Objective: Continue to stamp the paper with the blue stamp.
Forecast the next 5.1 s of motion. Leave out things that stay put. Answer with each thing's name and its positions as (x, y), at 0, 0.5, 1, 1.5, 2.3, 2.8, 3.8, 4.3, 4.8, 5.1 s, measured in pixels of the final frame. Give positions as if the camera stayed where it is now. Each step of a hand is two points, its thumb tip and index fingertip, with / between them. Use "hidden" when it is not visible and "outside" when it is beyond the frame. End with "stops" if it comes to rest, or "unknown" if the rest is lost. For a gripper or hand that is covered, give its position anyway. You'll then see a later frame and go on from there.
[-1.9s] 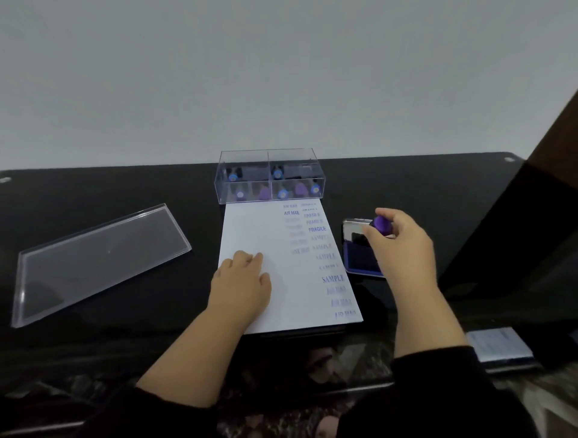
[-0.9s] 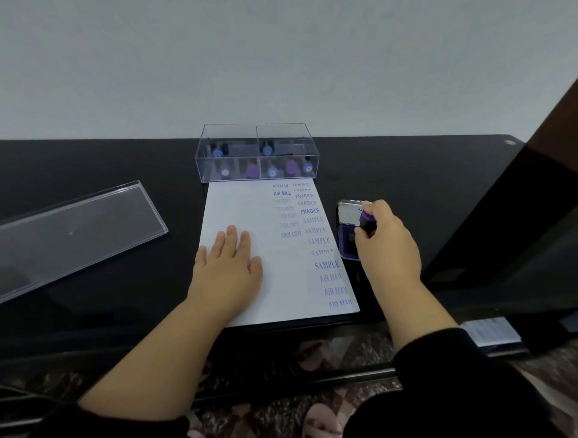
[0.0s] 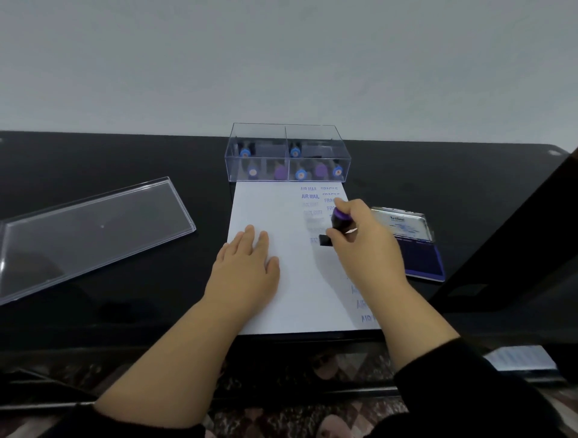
black rubber stamp with purple-topped handle: (341, 228) (328, 234) (328, 235) (342, 223) (370, 213) (368, 215) (404, 225) (413, 238) (412, 239) (407, 234)
left hand: (271, 250)/(263, 223) (271, 251)/(262, 222) (271, 251)/(261, 223) (270, 252)/(261, 223) (269, 251)/(261, 224) (271, 252)/(261, 224) (278, 252)/(271, 224) (282, 252)/(274, 225) (281, 255)/(274, 226) (277, 255)/(268, 227)
right hand: (332, 228)/(332, 204) (319, 235)/(316, 209) (320, 235)/(318, 208) (327, 223)/(334, 201) (358, 207)/(377, 181) (355, 210)/(373, 185) (392, 223)/(401, 197) (405, 241)/(407, 219) (406, 240)/(407, 218) (398, 232)/(400, 218)

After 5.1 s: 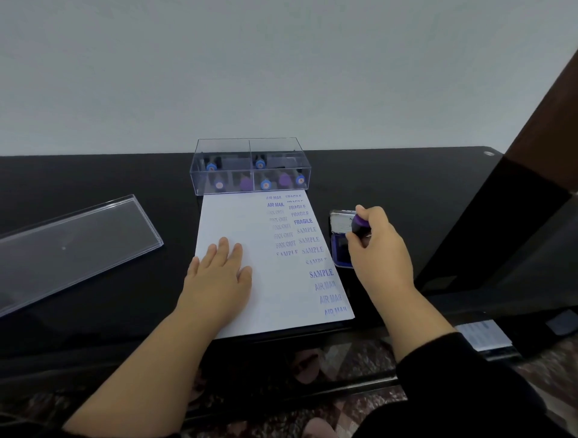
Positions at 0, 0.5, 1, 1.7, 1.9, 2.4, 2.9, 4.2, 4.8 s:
black rubber stamp with purple-topped handle: (360, 232) (308, 241) (293, 248) (293, 250) (294, 249) (323, 221) (331, 221) (330, 222) (335, 225)
right hand: (352, 231)/(353, 218) (296, 242)/(298, 219) (283, 248)/(282, 224) (284, 249)/(283, 224) (284, 248)/(283, 224) (308, 218)/(323, 197) (319, 213)/(337, 192) (317, 217)/(333, 195) (323, 219)/(337, 198)

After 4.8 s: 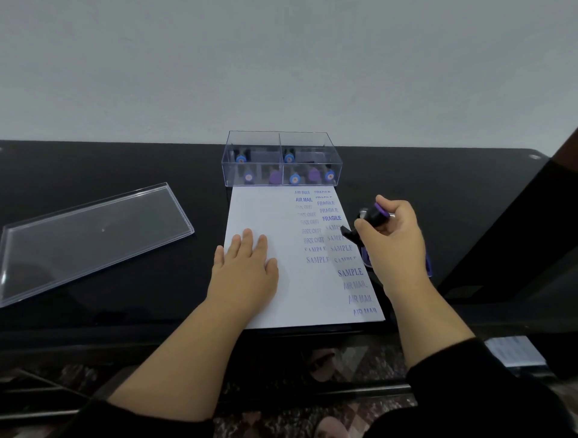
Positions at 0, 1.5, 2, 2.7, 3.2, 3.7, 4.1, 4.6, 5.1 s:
black rubber stamp with purple-topped handle: (369, 223) (402, 236) (401, 237) (394, 232) (346, 245) (329, 255) (327, 255) stops
left hand: (268, 254)/(260, 227) (279, 252)/(273, 227) (279, 254)/(274, 229) (279, 254)/(275, 229) (268, 252)/(264, 228) stops
right hand: (358, 217)/(373, 195) (396, 236)/(398, 216) (396, 238)/(399, 222) (387, 231)/(389, 213) (334, 247)/(337, 220) (317, 255)/(316, 227) stops

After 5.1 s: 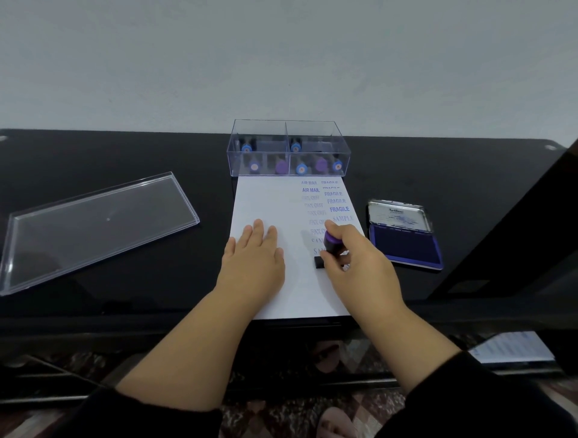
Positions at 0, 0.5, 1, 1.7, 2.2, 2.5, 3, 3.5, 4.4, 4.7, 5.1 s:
black rubber stamp with purple-topped handle: (333, 248) (370, 223) (382, 220) (378, 220) (381, 222) (397, 222) (415, 228) (415, 230) (352, 250) (341, 258) (338, 261)
right hand: (323, 248)/(322, 218) (354, 220)/(369, 198) (367, 213)/(386, 193) (364, 215)/(380, 195) (367, 219)/(381, 196) (385, 218)/(393, 192) (407, 230)/(410, 206) (408, 232)/(412, 209) (337, 253)/(339, 222) (327, 262)/(326, 233) (325, 264)/(323, 233)

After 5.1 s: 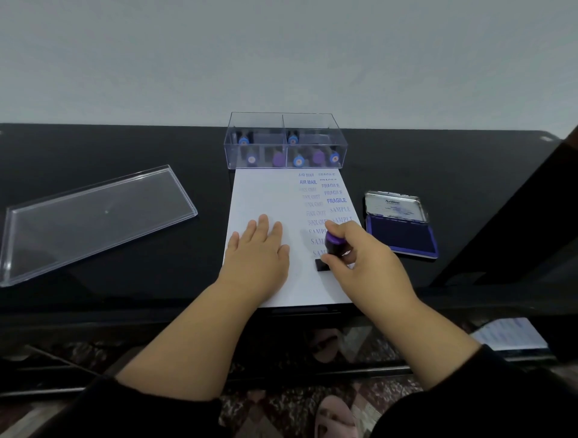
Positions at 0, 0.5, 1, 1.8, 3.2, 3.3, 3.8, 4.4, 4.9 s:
black rubber stamp with purple-topped handle: (335, 250) (336, 250) (336, 250) (391, 219) (400, 218) (405, 217) (420, 216) (411, 220) (412, 220)
left hand: (282, 240)/(275, 214) (283, 240)/(276, 214) (282, 243)/(276, 217) (281, 252)/(281, 223) stops
right hand: (322, 253)/(320, 223) (324, 252)/(321, 225) (322, 251)/(320, 223) (372, 214)/(397, 189) (384, 218)/(405, 192) (391, 217)/(411, 191) (410, 218)/(418, 191) (405, 222)/(407, 198) (405, 223)/(408, 200)

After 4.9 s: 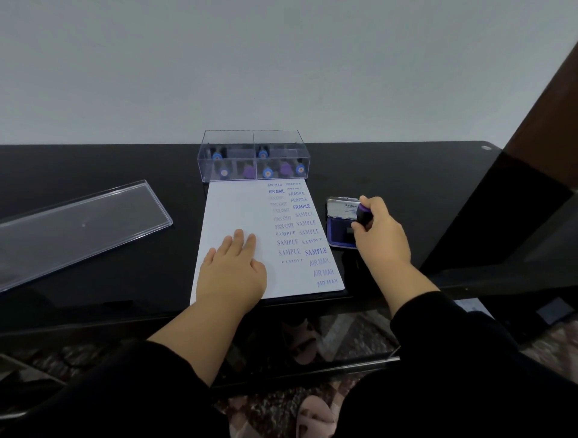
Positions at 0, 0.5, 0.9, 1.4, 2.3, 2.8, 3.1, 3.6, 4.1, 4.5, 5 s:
black rubber stamp with purple-topped handle: (364, 219) (363, 219) (348, 221) (302, 247) (299, 260) (298, 258) (298, 259) (298, 259) (298, 259) (318, 238) (345, 226)
right hand: (358, 223)/(359, 202) (357, 223)/(360, 201) (338, 224)/(343, 200) (291, 252)/(292, 225) (289, 262)/(287, 235) (289, 261)/(285, 231) (288, 264)/(285, 235) (289, 262)/(284, 233) (288, 261)/(284, 232) (303, 243)/(311, 216) (331, 223)/(351, 200)

